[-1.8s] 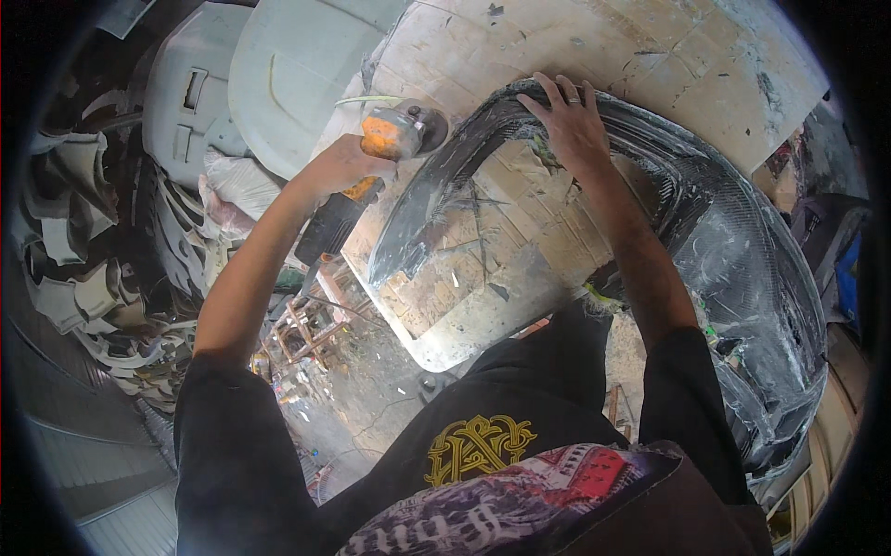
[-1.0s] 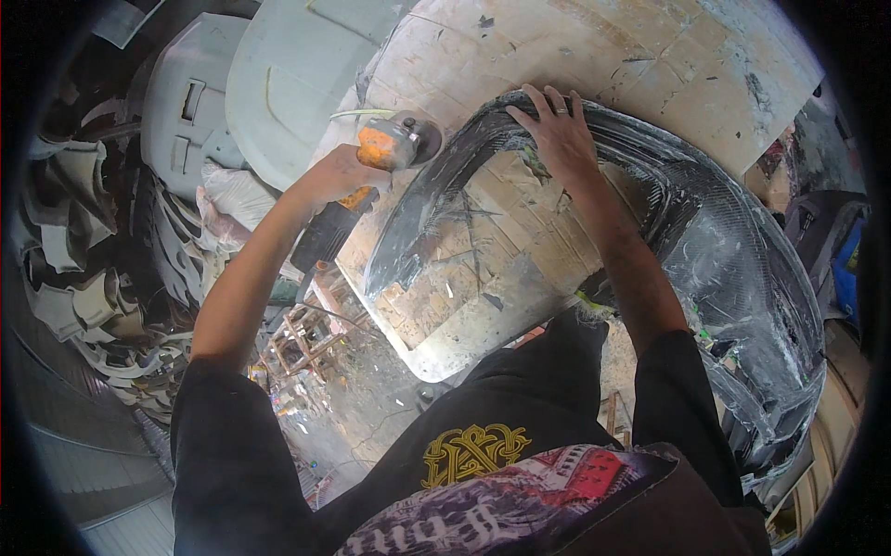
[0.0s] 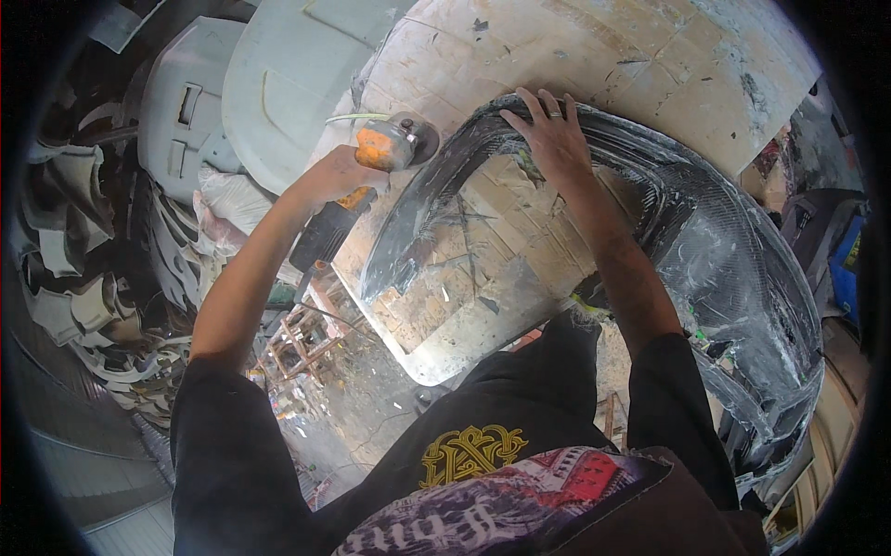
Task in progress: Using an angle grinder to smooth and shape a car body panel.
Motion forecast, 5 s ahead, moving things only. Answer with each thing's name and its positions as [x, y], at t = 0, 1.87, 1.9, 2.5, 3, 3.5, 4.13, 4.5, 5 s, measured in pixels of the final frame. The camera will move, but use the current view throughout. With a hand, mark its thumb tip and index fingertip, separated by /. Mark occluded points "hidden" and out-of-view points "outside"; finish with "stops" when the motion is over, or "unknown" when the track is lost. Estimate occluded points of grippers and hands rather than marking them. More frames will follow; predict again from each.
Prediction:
orange and grey angle grinder: [377, 149] [378, 152] [377, 152] [393, 152] [400, 150] [404, 148] [405, 142] [406, 138] [408, 132]
left hand: [383, 187]/[374, 186] [387, 182]/[379, 182] [386, 183]/[379, 183] [391, 182]/[378, 177] [394, 181]/[383, 171] [401, 181]/[393, 166] [403, 175]/[394, 161] [408, 168]/[396, 157] [411, 165]/[402, 151]
right hand: [535, 131]/[506, 109] [547, 153]/[521, 116] [550, 156]/[522, 118] [559, 163]/[530, 114] [558, 163]/[529, 115] [560, 163]/[530, 118] [554, 162]/[527, 118] [547, 159]/[525, 119] [544, 157]/[527, 121]

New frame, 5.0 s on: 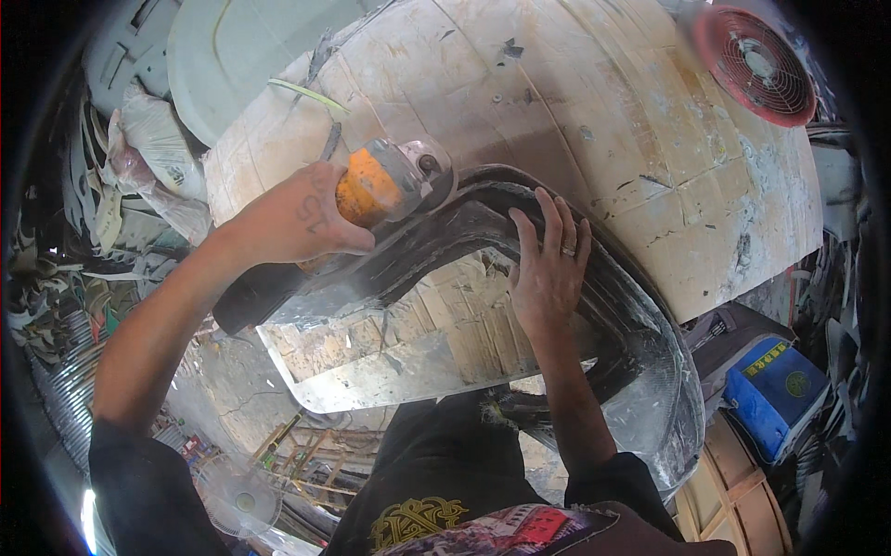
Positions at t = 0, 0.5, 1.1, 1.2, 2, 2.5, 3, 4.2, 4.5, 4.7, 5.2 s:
orange and grey angle grinder: [369, 186] [378, 178] [393, 169] [394, 167] [412, 159] [418, 157] [421, 160] [376, 187] [378, 172] [358, 159] [297, 211]
left hand: [361, 248]/[351, 205] [371, 237]/[360, 194] [383, 225]/[372, 193] [385, 225]/[369, 195] [401, 214]/[387, 180] [408, 212]/[390, 180] [413, 214]/[393, 181] [374, 245]/[338, 205] [378, 229]/[349, 198] [356, 222]/[340, 189] [302, 275]/[285, 238]

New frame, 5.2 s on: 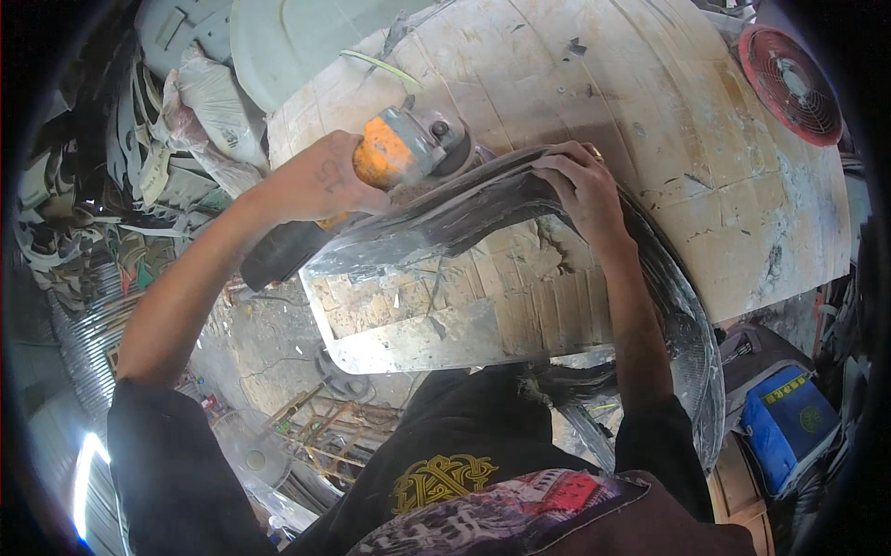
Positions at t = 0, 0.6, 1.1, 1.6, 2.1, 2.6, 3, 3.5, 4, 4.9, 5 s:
orange and grey angle grinder: [386, 153] [389, 156] [395, 160] [411, 157] [416, 156] [420, 156] [413, 160] [401, 171] [384, 178] [372, 191] [362, 193]
left hand: [385, 207]/[368, 178] [387, 208]/[370, 183] [389, 211]/[381, 184] [408, 209]/[397, 179] [408, 207]/[395, 178] [413, 202]/[392, 181] [406, 205]/[400, 171] [393, 222]/[388, 187] [379, 226]/[367, 195] [366, 246]/[359, 207] [353, 249]/[345, 212]
right hand: [541, 172]/[541, 162] [530, 179]/[544, 169] [589, 150]/[594, 152] [595, 149]/[599, 153] stops

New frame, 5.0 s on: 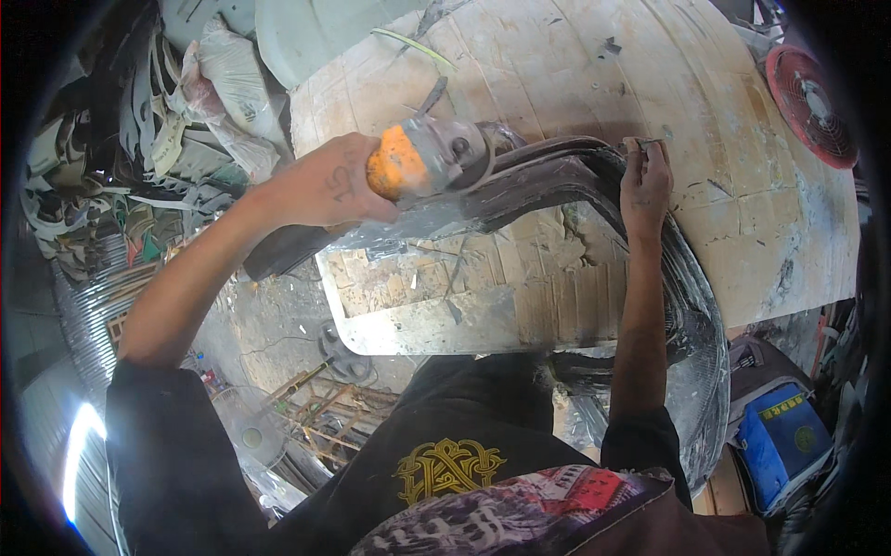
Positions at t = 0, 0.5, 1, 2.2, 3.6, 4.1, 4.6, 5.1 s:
orange and grey angle grinder: [398, 163] [282, 246] [295, 303] [399, 154] [390, 156] [382, 158] stops
dark curved car bumper panel: [695, 341] [695, 345] [701, 346] [676, 362] [685, 372] [678, 370] [671, 375] [670, 376]
left hand: [386, 218]/[378, 182] [304, 284]/[294, 255] [322, 329]/[318, 314] [395, 204]/[401, 174] [386, 206]/[390, 179] [381, 205]/[384, 180] [377, 206]/[383, 186] [384, 198]/[388, 171]
right hand: [632, 142]/[632, 144] [635, 135]/[632, 137] [626, 137]/[628, 138] [615, 139]/[629, 137] stops

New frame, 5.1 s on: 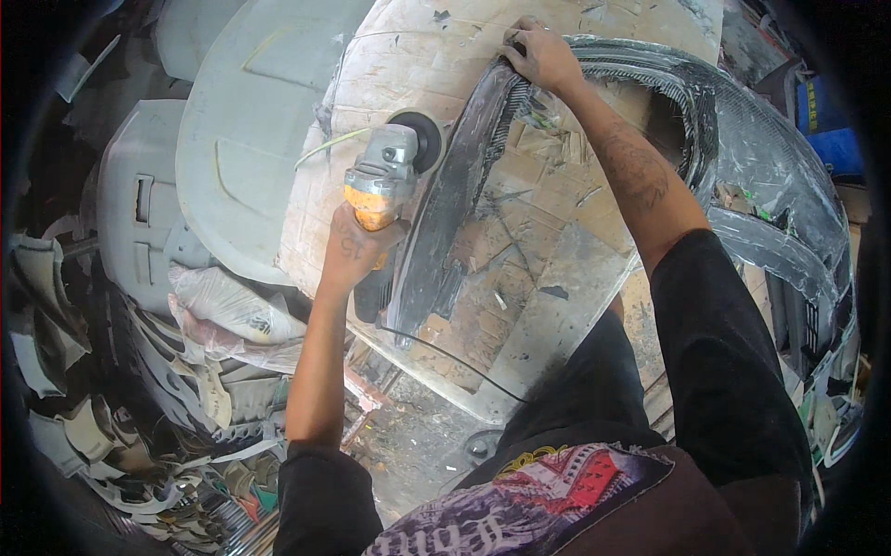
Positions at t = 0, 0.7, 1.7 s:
left hand: [402, 225]/[389, 207] [407, 229]/[390, 213] [401, 239]/[390, 227]

